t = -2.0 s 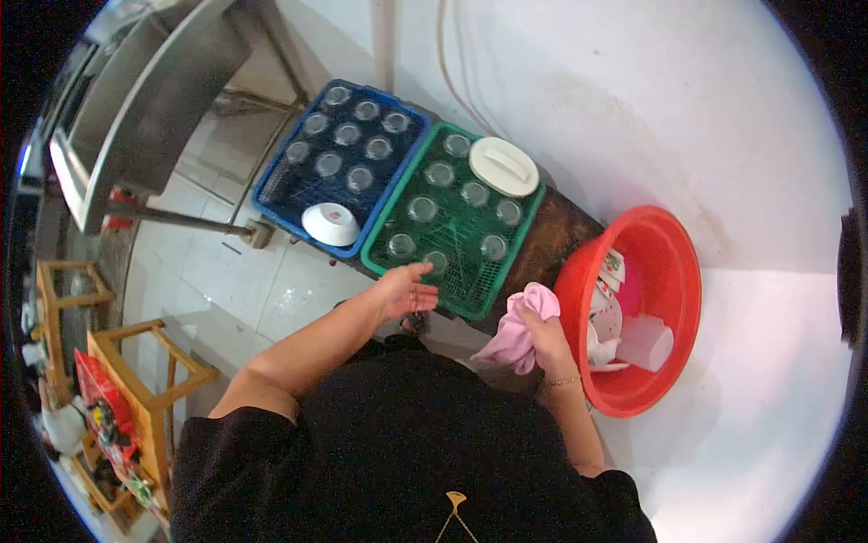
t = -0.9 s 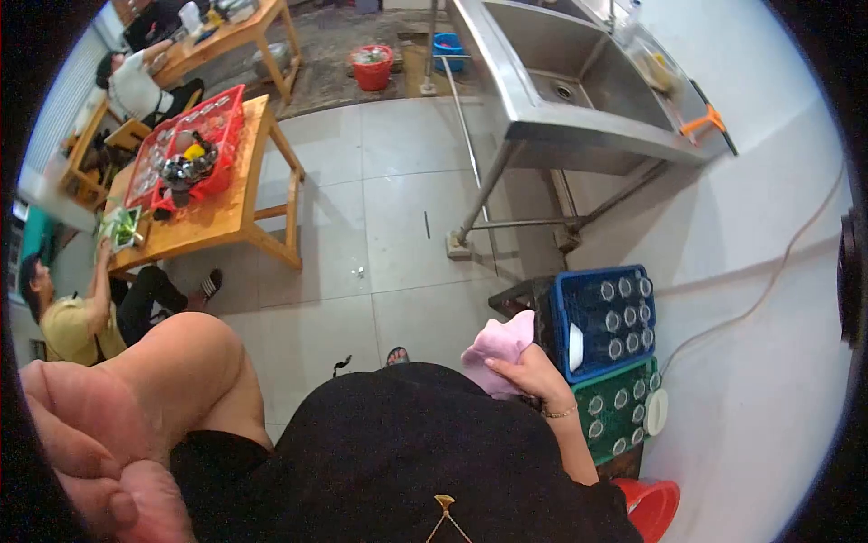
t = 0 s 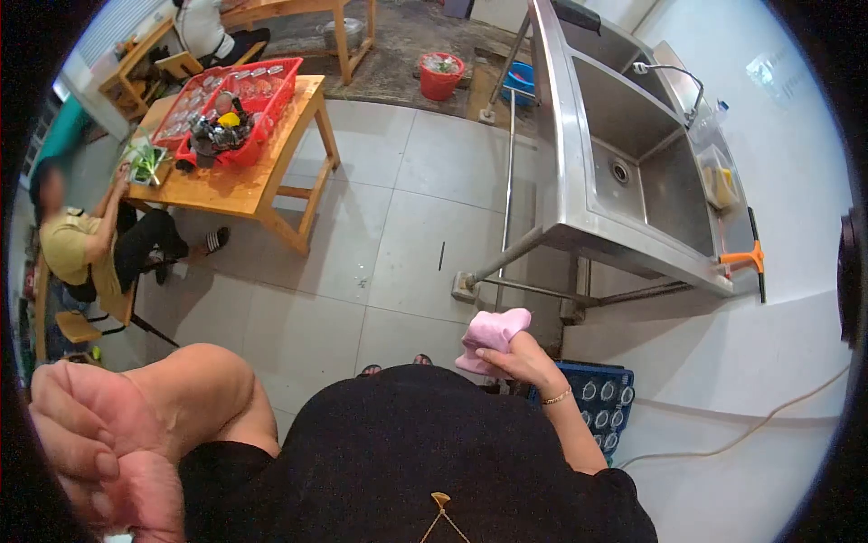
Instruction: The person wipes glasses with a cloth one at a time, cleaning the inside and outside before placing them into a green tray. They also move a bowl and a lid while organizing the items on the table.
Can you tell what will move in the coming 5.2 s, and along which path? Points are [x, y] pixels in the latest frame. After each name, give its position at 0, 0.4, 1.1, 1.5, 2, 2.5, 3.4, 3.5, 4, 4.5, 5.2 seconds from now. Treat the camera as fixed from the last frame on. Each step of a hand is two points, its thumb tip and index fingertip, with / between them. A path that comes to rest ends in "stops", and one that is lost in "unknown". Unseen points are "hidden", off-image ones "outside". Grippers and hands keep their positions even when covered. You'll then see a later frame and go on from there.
pink cloth: [491, 338] [490, 334] [458, 306] [375, 322] [454, 401] [449, 413] [425, 332] [447, 328] [459, 419] [373, 463] outside
right hand: [480, 351]/[485, 330] [481, 344]/[485, 322] [491, 300]/[494, 286] [437, 350]/[412, 356] [453, 371]/[462, 359] [422, 414]/[433, 401] [393, 323]/[398, 296] [422, 327]/[421, 279] [432, 397]/[444, 404] [362, 443]/[371, 434] outside

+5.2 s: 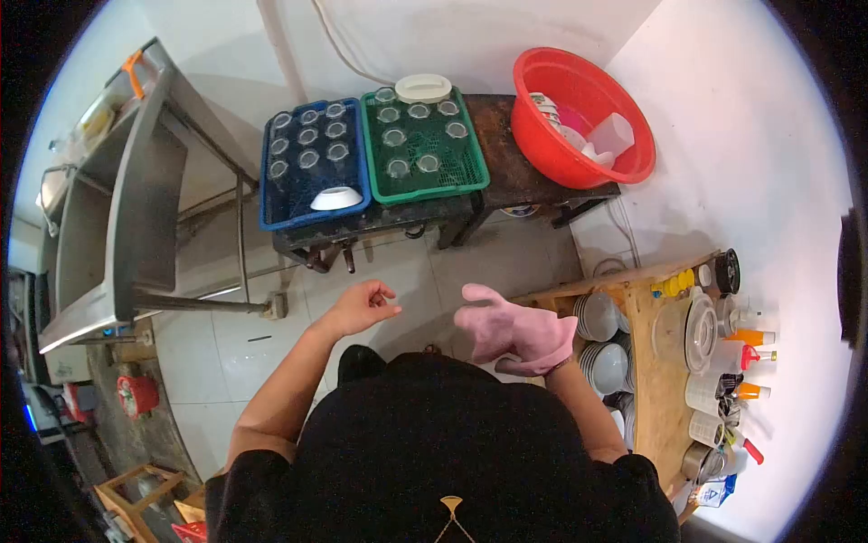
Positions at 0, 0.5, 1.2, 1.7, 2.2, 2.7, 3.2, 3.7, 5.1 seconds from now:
pink cloth: [515, 333] [513, 241] [537, 153] [562, 144] [520, 133] [462, 118] [471, 121] [516, 185] [500, 215]
tall clear drinking glass: [456, 132] [456, 132] [456, 132] [458, 142] [486, 116] [435, 124] [433, 128] [521, 216] [537, 272]
left hand: [396, 308]/[390, 295] [426, 136]/[428, 148] [445, 128]/[456, 134] [448, 131]/[453, 143] [481, 118]/[494, 133] [451, 157]/[442, 103] [441, 156]/[444, 133] [527, 220]/[521, 184] [546, 258]/[537, 227]
right hand: [493, 339]/[486, 324] [490, 251]/[481, 226] [512, 159]/[505, 134] [554, 166]/[541, 138] [490, 162]/[489, 145] [440, 101]/[445, 97] [434, 99]/[441, 97] [509, 175]/[519, 160] [511, 195]/[512, 188]

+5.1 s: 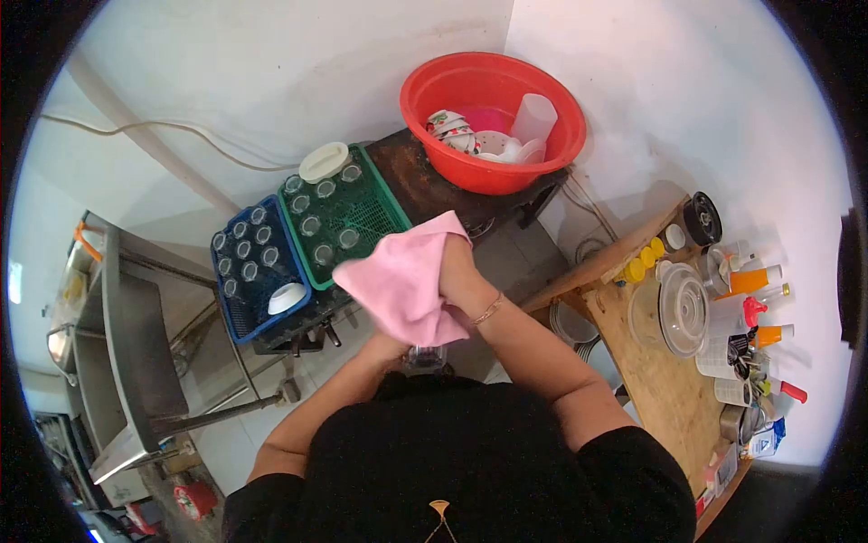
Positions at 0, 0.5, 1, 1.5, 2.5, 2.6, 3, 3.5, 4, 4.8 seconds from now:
pink cloth: [404, 281] [529, 229] [398, 243] [458, 303] [314, 261] [286, 293] [242, 302] [211, 306] [270, 288] [344, 301]
tall clear drinking glass: [426, 348] [361, 274] [398, 257] [401, 259] [266, 330] [251, 329] [273, 374] [242, 375] [242, 362] [348, 355]
left hand: [447, 319]/[438, 283] [371, 292]/[375, 247] [437, 283]/[390, 239] [420, 286]/[373, 236] [265, 322]/[291, 319] [244, 315]/[276, 314] [286, 364]/[286, 337] [231, 356]/[268, 350] [221, 375]/[269, 354] [333, 384]/[355, 322]
right hand: [407, 257]/[408, 248] [481, 220]/[474, 201] [400, 232]/[389, 209] [408, 294]/[394, 278] [284, 240]/[289, 250] [255, 288]/[261, 279] [250, 308]/[276, 305] [222, 313]/[246, 312] [298, 261]/[288, 262] [354, 322]/[348, 297]

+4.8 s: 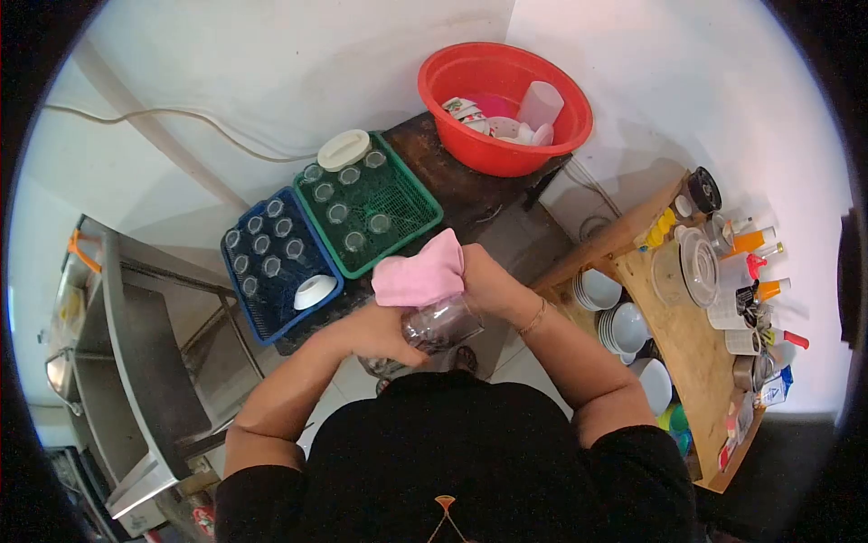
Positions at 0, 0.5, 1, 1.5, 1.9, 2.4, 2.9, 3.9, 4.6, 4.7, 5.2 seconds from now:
pink cloth: [420, 274] [481, 300] [493, 223] [444, 218] [401, 212] [382, 224] [401, 188] [471, 139] [469, 146] [468, 148] [447, 151]
tall clear drinking glass: [431, 329] [461, 269] [452, 240] [427, 215] [360, 200] [322, 153] [322, 114] [410, 200] [403, 199] stops
left hand: [420, 361]/[432, 295] [435, 301]/[428, 253] [414, 220]/[457, 234] [421, 207]/[444, 210] [384, 206]/[392, 201] [355, 187]/[345, 161] [344, 128]/[317, 125] [401, 198]/[412, 207] [387, 207]/[414, 221] [383, 200]/[410, 222] [354, 215]/[326, 201]
right hand: [433, 295]/[423, 270] [467, 276]/[454, 273] [497, 265]/[501, 190] [432, 173]/[431, 160] [377, 155]/[383, 167] [346, 186]/[328, 185] [387, 169]/[381, 183] [463, 156]/[448, 137] [463, 158]/[451, 145] [461, 156]/[451, 146] [443, 128]/[432, 140]

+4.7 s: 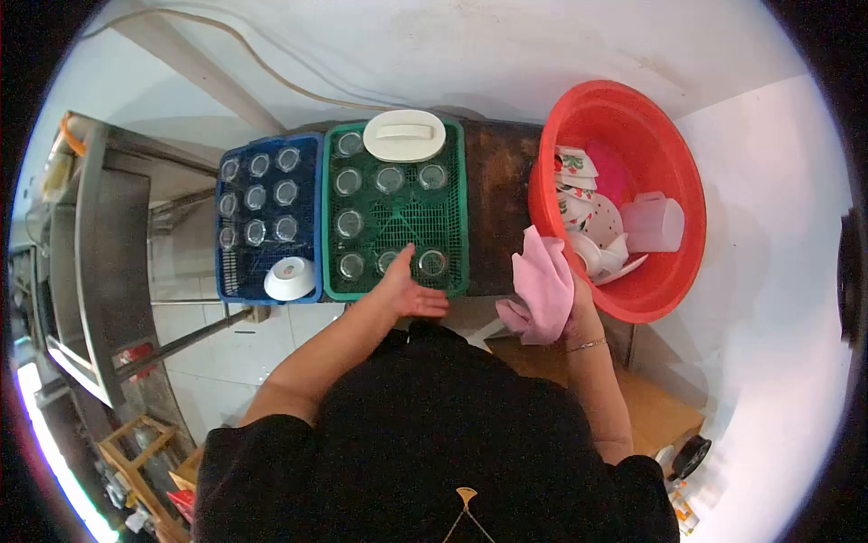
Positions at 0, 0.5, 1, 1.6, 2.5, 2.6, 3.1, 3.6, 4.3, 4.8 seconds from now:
pink cloth: [540, 288] [512, 281] [476, 322] [375, 319] [275, 304] [271, 288] [312, 278] [325, 263] [418, 270] [542, 252]
tall clear drinking glass: [350, 224] [350, 224] [335, 233] [301, 306] [215, 275] [209, 266] [245, 289] [262, 269] [346, 252] [500, 226]
white oval lid: [404, 136] [404, 136] [404, 136] [404, 136] [404, 136] [404, 136] [392, 135] [390, 109] [691, 235] [680, 224]
left hand: [410, 242]/[427, 275] [368, 235]/[345, 199] [351, 240]/[328, 212] [251, 323]/[299, 278] [183, 333]/[254, 280] [186, 319]/[258, 261] [239, 352]/[278, 268] [252, 333]/[296, 261] [323, 336]/[369, 244] [499, 300]/[505, 232]
right hand: [523, 292]/[525, 263] [532, 248]/[507, 249] [503, 292]/[479, 286] [410, 279]/[376, 267] [380, 232]/[390, 231] [428, 191]/[437, 187] [407, 121]/[405, 117] [415, 111]/[413, 104] [691, 238]/[700, 241] [683, 227]/[688, 228]

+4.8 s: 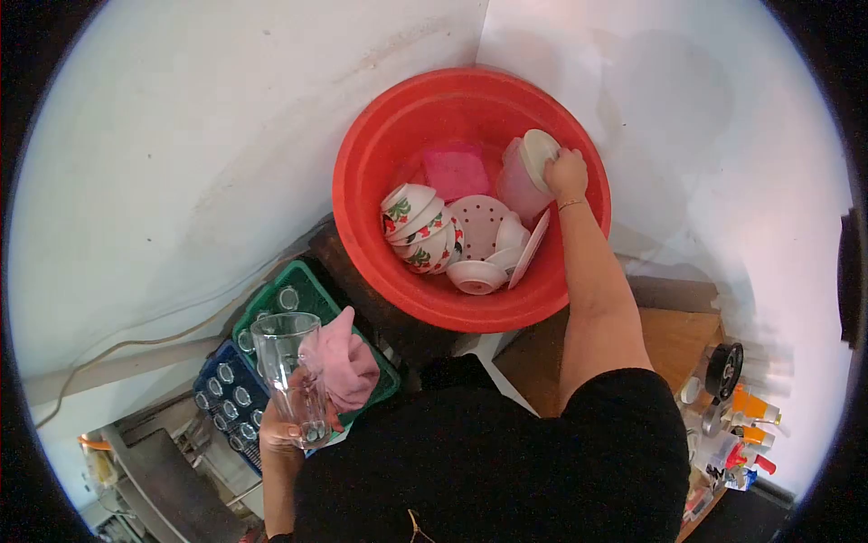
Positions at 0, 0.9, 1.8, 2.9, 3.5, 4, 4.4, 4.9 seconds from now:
pink cloth: [342, 362] [380, 344] [331, 427] outside [387, 531] outside outside [342, 529]
tall clear drinking glass: [293, 376] [328, 361] [300, 468] outside outside outside outside outside
left hand: [298, 433]/[316, 363] [331, 418]/[350, 350] [303, 520]/[309, 452] outside outside outside outside outside
right hand: [550, 158]/[559, 152] [566, 155]/[572, 155] [339, 392]/[327, 386] outside outside/[388, 522] outside outside [312, 529]/[304, 518]

